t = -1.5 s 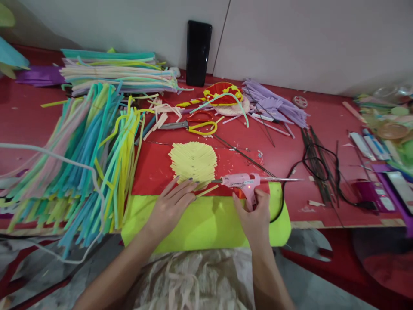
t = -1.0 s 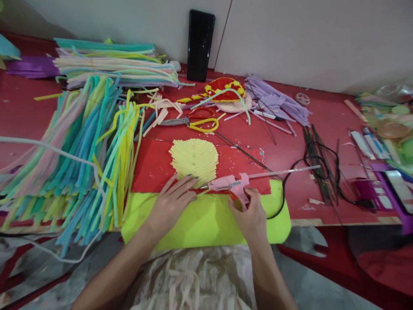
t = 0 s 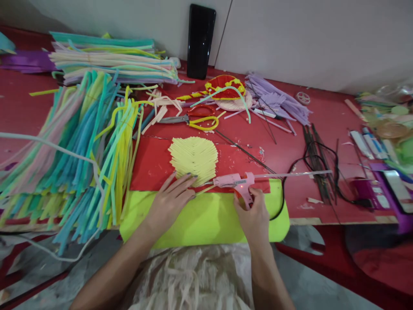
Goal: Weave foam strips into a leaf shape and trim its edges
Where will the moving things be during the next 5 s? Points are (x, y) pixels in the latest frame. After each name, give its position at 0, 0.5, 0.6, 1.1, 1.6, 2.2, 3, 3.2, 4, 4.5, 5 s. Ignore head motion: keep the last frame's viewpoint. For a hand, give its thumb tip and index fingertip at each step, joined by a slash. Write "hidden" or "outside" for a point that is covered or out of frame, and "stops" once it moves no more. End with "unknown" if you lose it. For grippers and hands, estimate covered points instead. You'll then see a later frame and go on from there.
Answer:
pink hot glue gun: (237, 183) (240, 182) (240, 183) (245, 184) (220, 182) (214, 182) (222, 187) (223, 187) (216, 183) (228, 179) (263, 167)
short yellow strip: (205, 190) (206, 190) (206, 190) (202, 197) (176, 183) (176, 184) (175, 184) (175, 184) (176, 185) (175, 185) (194, 194)
left hand: (191, 196)/(194, 196) (191, 197)/(193, 197) (191, 197)/(193, 197) (184, 202)/(190, 202) (177, 206)/(183, 204) (176, 205)/(182, 203) (177, 205)/(182, 204) (176, 205)/(182, 204) (176, 206)/(182, 204) (178, 206)/(182, 205) (174, 202)/(180, 201)
right hand: (236, 196)/(247, 189) (238, 195)/(248, 190) (238, 195)/(249, 190) (239, 197)/(252, 192) (219, 195)/(230, 189) (216, 194)/(224, 188) (223, 200)/(232, 194) (223, 201)/(232, 194) (219, 196)/(225, 190) (222, 192)/(237, 186) (258, 177)/(273, 172)

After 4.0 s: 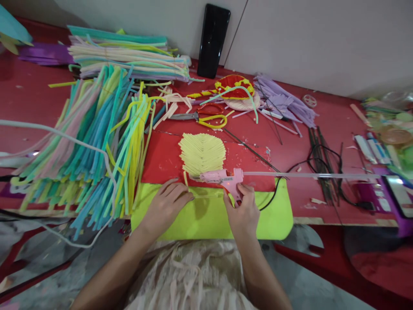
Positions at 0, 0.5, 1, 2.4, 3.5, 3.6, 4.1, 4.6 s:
pink hot glue gun: (226, 179) (237, 176) (271, 166) stops
short yellow strip: (186, 179) (185, 179) (204, 188) (210, 180) hidden hidden hidden hidden
left hand: (186, 199)/(192, 198) (188, 199)/(192, 198) (185, 195)/(191, 194) (196, 182)/(198, 180) (201, 183)/(203, 182) (200, 183)/(203, 183) (202, 183)/(204, 181) (190, 181)/(196, 176)
right hand: (228, 192)/(234, 186) (231, 188)/(246, 183) (266, 175)/(279, 171) (227, 186)/(216, 177) (221, 179)/(213, 177) (221, 181)/(213, 177) (215, 194)/(211, 175) (213, 196)/(205, 181)

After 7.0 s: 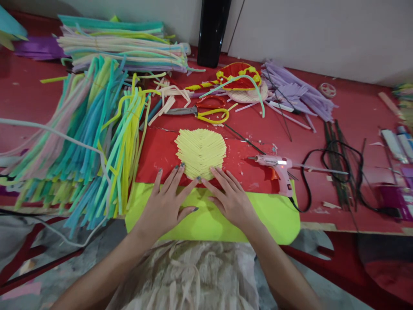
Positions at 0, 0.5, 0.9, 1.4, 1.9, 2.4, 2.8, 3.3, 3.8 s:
pink hot glue gun: (277, 166) (277, 166) (277, 166) (277, 166) (277, 166) (277, 166) (277, 166) (278, 165) (237, 171)
right hand: (210, 197)/(202, 180) (212, 194)/(211, 171) (212, 193)/(212, 170) (212, 195)/(211, 171) (220, 193)/(222, 173) (215, 194)/(210, 176) (267, 181)/(271, 172) (271, 174)/(284, 174) (236, 182)/(247, 170)

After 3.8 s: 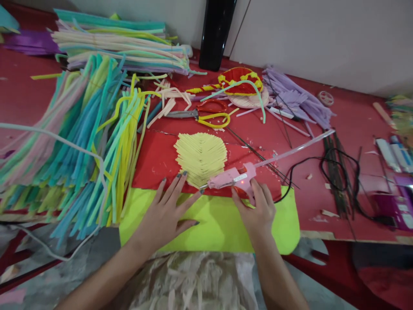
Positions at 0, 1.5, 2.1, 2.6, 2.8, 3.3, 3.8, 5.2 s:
pink hot glue gun: (237, 178) (236, 181) (239, 183) (252, 182) (265, 181) (265, 174) stops
right hand: (237, 189)/(249, 178) (240, 193)/(245, 182) (241, 196)/(248, 185) (244, 192)/(260, 184) (253, 190)/(271, 183) (247, 189)/(263, 180) (207, 190)/(208, 184) (272, 187)/(281, 180)

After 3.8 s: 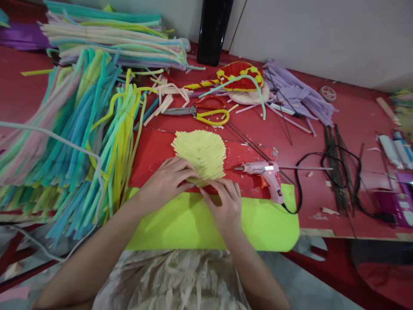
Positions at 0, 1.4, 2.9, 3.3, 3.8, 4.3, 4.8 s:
pink hot glue gun: (265, 173) (267, 172) (288, 123) (277, 129) stops
yellow woven leaf: (199, 156) (199, 156) (199, 156) (199, 156) (199, 156) (200, 156) (206, 147)
left hand: (196, 185)/(197, 179) (195, 184)/(198, 180) (194, 184)/(198, 179) (194, 183)/(197, 179) (194, 183)/(197, 180) (194, 185)/(198, 181) (195, 181)/(201, 171)
right hand: (205, 189)/(207, 182) (271, 185)/(281, 178) (294, 135)/(294, 138) (283, 137)/(286, 140) (242, 151)/(237, 150) (224, 143)/(225, 140) (228, 135)/(231, 129)

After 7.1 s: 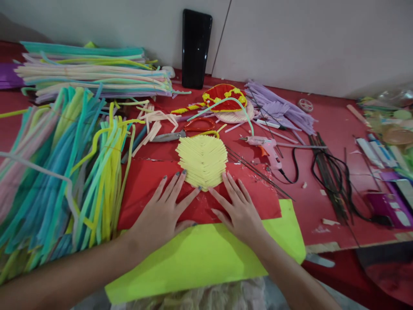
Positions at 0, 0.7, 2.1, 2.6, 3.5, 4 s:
right hand: (215, 208)/(209, 189) (215, 208)/(211, 187) (207, 191)/(207, 187) stops

